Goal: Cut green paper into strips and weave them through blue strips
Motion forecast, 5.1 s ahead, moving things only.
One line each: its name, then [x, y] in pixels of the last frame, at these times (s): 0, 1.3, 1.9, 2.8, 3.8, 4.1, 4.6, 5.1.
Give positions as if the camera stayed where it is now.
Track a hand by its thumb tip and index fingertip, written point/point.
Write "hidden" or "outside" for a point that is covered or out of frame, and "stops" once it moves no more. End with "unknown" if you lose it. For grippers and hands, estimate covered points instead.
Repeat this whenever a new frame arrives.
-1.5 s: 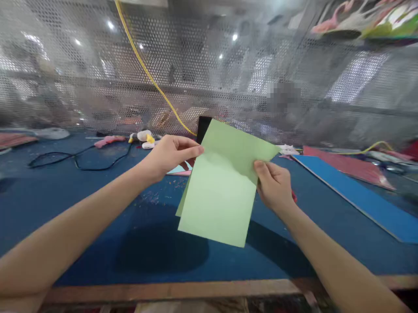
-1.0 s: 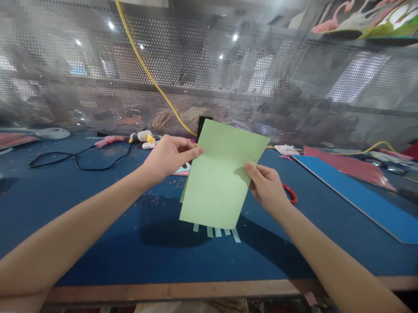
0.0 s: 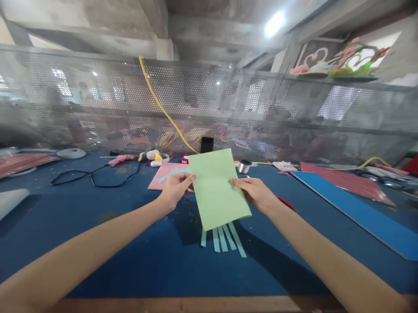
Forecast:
folded green paper sheet: [217, 188] [203, 207] [194, 197] [192, 192] [202, 209] [201, 208] [194, 193] [194, 186]
left hand: [198, 175]/[195, 183] [192, 195]/[195, 195] [183, 186]/[186, 184] [180, 183]/[184, 181] [199, 206]/[199, 204] [198, 205]/[198, 202] [189, 192]/[195, 195] [188, 185]/[193, 190]
right hand: [229, 180]/[229, 186] [216, 200]/[217, 207] [213, 194]/[216, 200] [217, 199]/[220, 201] [219, 201]/[229, 214] [219, 178]/[224, 191] [207, 153]/[209, 150] [204, 153]/[207, 152]

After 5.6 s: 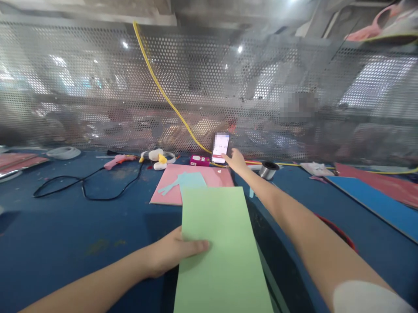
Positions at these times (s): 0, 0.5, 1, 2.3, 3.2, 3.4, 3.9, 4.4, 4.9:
folded green paper sheet: [219, 245] [221, 259] [220, 262] outside outside outside outside outside outside
left hand: [211, 246]/[215, 239] [214, 253]/[215, 242] [216, 260]/[210, 253] outside [251, 281]/[249, 278] [246, 280]/[240, 294] [243, 296]/[234, 305] [204, 256]/[193, 266] [249, 300]/[236, 298]
right hand: [223, 155]/[228, 152] [256, 217]/[251, 250] [244, 279]/[262, 310] outside [269, 297]/outside [259, 286]/[266, 301] [267, 303]/[269, 305] outside outside/[267, 290]

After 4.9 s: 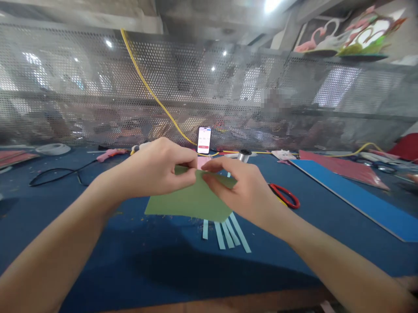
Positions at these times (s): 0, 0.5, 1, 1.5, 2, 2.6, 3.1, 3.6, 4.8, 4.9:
folded green paper sheet: [191, 197] [213, 232] [214, 230] [200, 223] [199, 210] [203, 206] [188, 189] [228, 207] [213, 201] [207, 192]
left hand: [191, 170]/[188, 176] [168, 163]/[161, 168] [200, 186]/[192, 193] [188, 183]/[183, 183] [174, 173]/[172, 175] [168, 171]/[167, 172] [189, 155]/[190, 160] [244, 226]/[235, 225] [204, 194]/[206, 193] [200, 190]/[204, 190]
right hand: [206, 177]/[202, 172] [207, 184]/[219, 188] [206, 190]/[205, 192] [217, 193]/[221, 194] [236, 190]/[240, 190] [241, 189]/[245, 189] [232, 199]/[218, 208] [232, 193]/[231, 203] [228, 187]/[227, 195] [226, 191]/[225, 198]

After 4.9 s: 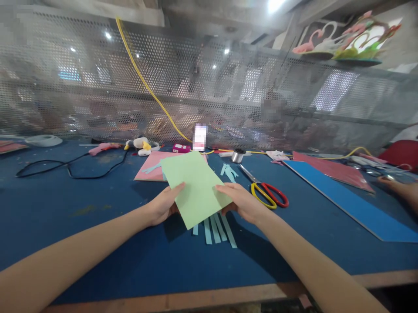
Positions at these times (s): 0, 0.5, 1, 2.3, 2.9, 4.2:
folded green paper sheet: [195, 187] [198, 197] [200, 192] [188, 173] [183, 169] [169, 163]
left hand: [188, 185]/[193, 185] [193, 197]/[196, 191] [194, 192]/[196, 191] [185, 182]/[196, 192] [186, 184]/[193, 185] [174, 175]/[178, 179]
right hand: [214, 186]/[212, 193] [214, 185]/[210, 194] [214, 184]/[209, 187] [217, 178]/[214, 194] [222, 175]/[219, 185] unknown

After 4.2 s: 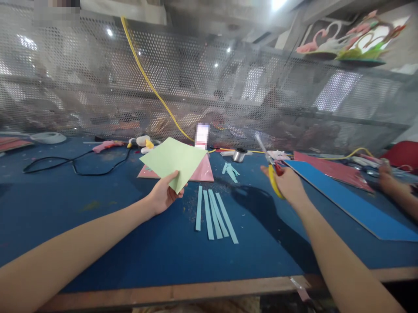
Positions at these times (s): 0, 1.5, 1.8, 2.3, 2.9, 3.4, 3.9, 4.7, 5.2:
folded green paper sheet: [174, 161] [172, 162] [172, 162] [171, 157] [170, 155] [169, 154] [170, 157] [191, 173] [194, 176]
scissors with red and yellow handles: hidden [235, 192] [235, 193] [236, 191] [241, 187] [244, 187] stops
left hand: [178, 173]/[182, 177] [175, 172]/[177, 172] [174, 172]/[176, 173] [178, 173]/[179, 169] [185, 176]/[189, 176] [184, 176]/[186, 177] [183, 177]/[186, 176] [188, 182]/[194, 184] [190, 185]/[196, 198]

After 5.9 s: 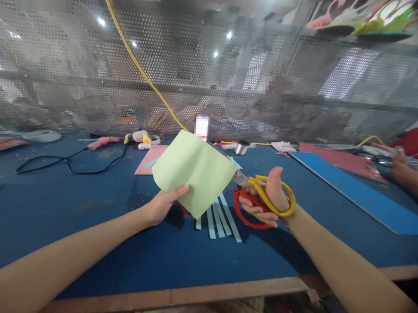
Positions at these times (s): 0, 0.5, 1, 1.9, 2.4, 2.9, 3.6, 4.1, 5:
folded green paper sheet: [194, 172] [191, 169] [195, 173] [190, 169] [193, 176] [195, 176] [200, 184] [205, 194] [209, 203]
left hand: [192, 186]/[198, 194] [173, 164]/[177, 161] [180, 171]/[184, 168] [178, 173]/[177, 165] [181, 177]/[181, 168] [182, 178]/[184, 174] [186, 184]/[188, 177] [190, 190]/[191, 185] [192, 197]/[195, 191]
right hand: [271, 165]/[249, 205] [273, 166]/[249, 206] [284, 168]/[247, 211] [283, 168]/[247, 204] [277, 167]/[246, 211] [274, 167]/[247, 206] [276, 167]/[246, 207] [278, 170]/[254, 223] unknown

